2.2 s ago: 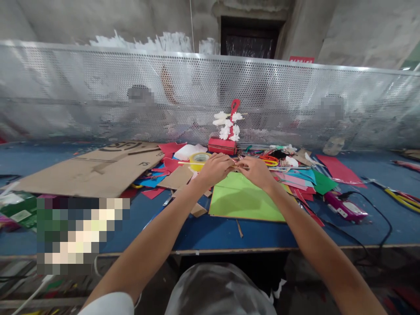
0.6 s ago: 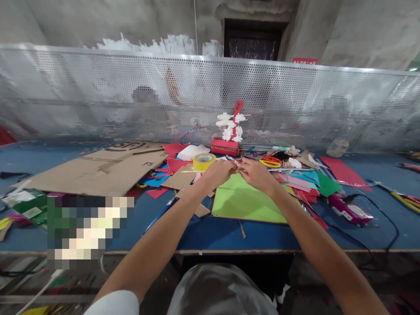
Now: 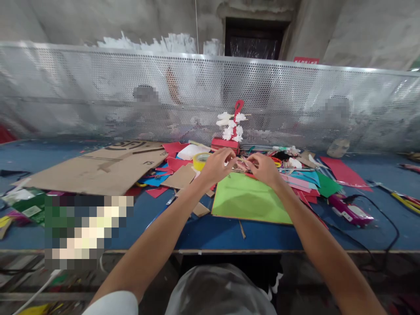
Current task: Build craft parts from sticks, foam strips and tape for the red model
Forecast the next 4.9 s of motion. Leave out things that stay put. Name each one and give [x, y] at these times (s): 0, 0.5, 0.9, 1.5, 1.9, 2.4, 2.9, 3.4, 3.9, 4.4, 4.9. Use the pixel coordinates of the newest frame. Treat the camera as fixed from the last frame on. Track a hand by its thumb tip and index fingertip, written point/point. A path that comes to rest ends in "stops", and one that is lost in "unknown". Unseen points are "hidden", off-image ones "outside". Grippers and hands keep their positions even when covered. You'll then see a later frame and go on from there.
left hand: [237, 159]/[234, 160] [242, 163]/[241, 164] [245, 167]/[242, 171] [242, 173]/[243, 171] [244, 172]/[244, 170] [243, 173]/[240, 177] stops
right hand: [247, 162]/[246, 164] [243, 164]/[240, 164] [242, 164]/[240, 166] [242, 165]/[243, 167] [241, 166]/[244, 164] [241, 168]/[241, 168] [243, 167]/[241, 167] [241, 167]/[242, 168] [241, 169]/[241, 168] [240, 167]/[241, 168] [241, 166]/[241, 173]

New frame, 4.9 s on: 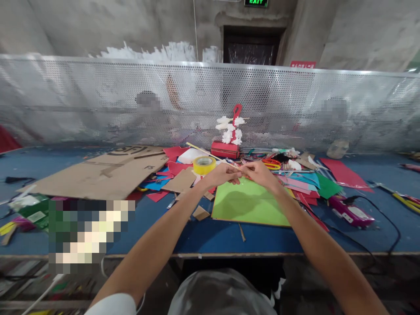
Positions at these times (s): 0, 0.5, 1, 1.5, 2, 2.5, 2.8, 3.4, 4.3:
long thin wooden stick: [235, 167] [236, 169] [236, 166] [236, 167] [235, 166] [235, 166] [234, 166] [233, 166] [226, 157]
left hand: [244, 176]/[242, 179] [245, 175]/[241, 180] [244, 168]/[242, 177] [241, 167]/[237, 175] [241, 172]/[236, 177] [239, 165]/[238, 173] [240, 168]/[235, 173] [238, 167]/[235, 170] [225, 155]/[224, 158]
right hand: [240, 169]/[241, 176] [239, 173]/[240, 175] [239, 172]/[242, 171] [239, 170]/[240, 176] [241, 169]/[242, 175] [238, 170]/[239, 171] [238, 171]/[237, 171] [238, 171]/[237, 171] [250, 164]/[247, 164]

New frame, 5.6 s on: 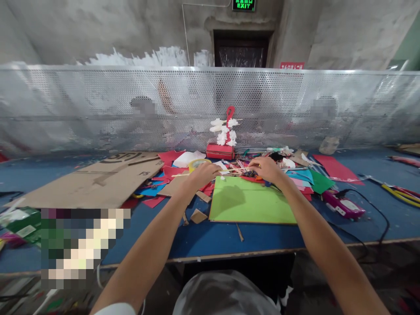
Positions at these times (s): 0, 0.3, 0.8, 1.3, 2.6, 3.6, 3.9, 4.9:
long thin wooden stick: [230, 171] [231, 177] [228, 179] [228, 183] [219, 191] stops
yellow tape roll: [198, 166] [198, 166] [198, 166] [203, 168] [234, 162] [228, 160] [228, 159] [232, 161]
left hand: [221, 171]/[222, 171] [225, 176]/[226, 177] [223, 181]/[225, 182] [204, 167]/[203, 163] [233, 169]/[232, 164] [226, 157]/[225, 161] [227, 164]/[229, 158] [228, 161]/[231, 161]
right hand: [249, 168]/[247, 169] [236, 178]/[233, 174] [233, 180]/[228, 179] [231, 184]/[230, 186] [241, 158]/[239, 160] [233, 173]/[230, 169] [233, 173]/[231, 169] [233, 170]/[235, 167]

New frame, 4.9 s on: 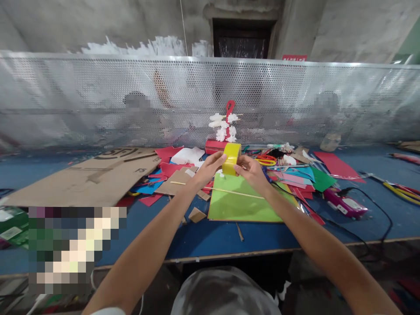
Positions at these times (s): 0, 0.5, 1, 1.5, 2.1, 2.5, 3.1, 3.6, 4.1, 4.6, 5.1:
yellow tape roll: [232, 158] [232, 161] [239, 162] [236, 161] [236, 160] [234, 161] stops
left hand: [228, 158]/[231, 158] [231, 161]/[235, 157] [239, 173]/[240, 165] [236, 166]/[235, 166] [235, 168]/[235, 162] [234, 161]/[233, 165] [235, 165]/[235, 163] [237, 169]/[234, 164] [236, 172]/[234, 163] [234, 164]/[231, 163] [236, 173]/[234, 162]
right hand: [233, 167]/[235, 164] [236, 163]/[236, 162] [248, 150]/[244, 157] [236, 162]/[237, 156] [238, 164]/[237, 154] [237, 164]/[235, 155] [240, 159]/[238, 157] [241, 156]/[238, 156] [240, 157]/[239, 157] [235, 162]/[234, 157] [239, 159]/[238, 157]

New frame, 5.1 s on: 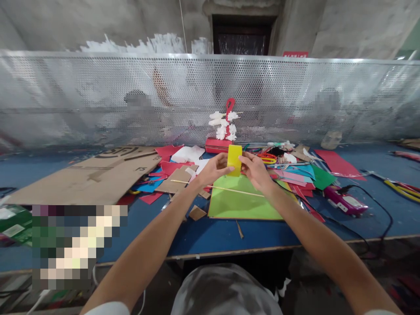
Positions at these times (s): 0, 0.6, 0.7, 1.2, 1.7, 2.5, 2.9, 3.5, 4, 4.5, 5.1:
yellow tape roll: [234, 161] [234, 161] [232, 161] [233, 159] [230, 161] [234, 160] [234, 170] [235, 164] stops
left hand: [236, 171]/[234, 160] [234, 162]/[232, 159] [232, 160]/[231, 159] [233, 166]/[233, 156] [227, 157]/[228, 158] [224, 153]/[224, 156] [238, 176]/[234, 168] [227, 161]/[227, 165] [226, 161]/[226, 167] [225, 161]/[223, 166] [226, 160]/[228, 166]
right hand: [239, 157]/[238, 155] [236, 161]/[234, 154] [234, 164]/[233, 154] [237, 160]/[235, 152] [233, 165]/[233, 154] [241, 157]/[237, 152] [237, 166]/[233, 166] [235, 171]/[231, 154] stops

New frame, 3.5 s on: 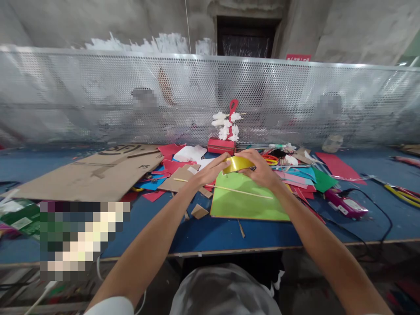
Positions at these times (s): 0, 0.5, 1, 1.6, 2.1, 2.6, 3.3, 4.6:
yellow tape roll: [238, 164] [237, 165] [237, 166] [238, 166] [238, 166] [238, 167] [238, 169] [235, 174]

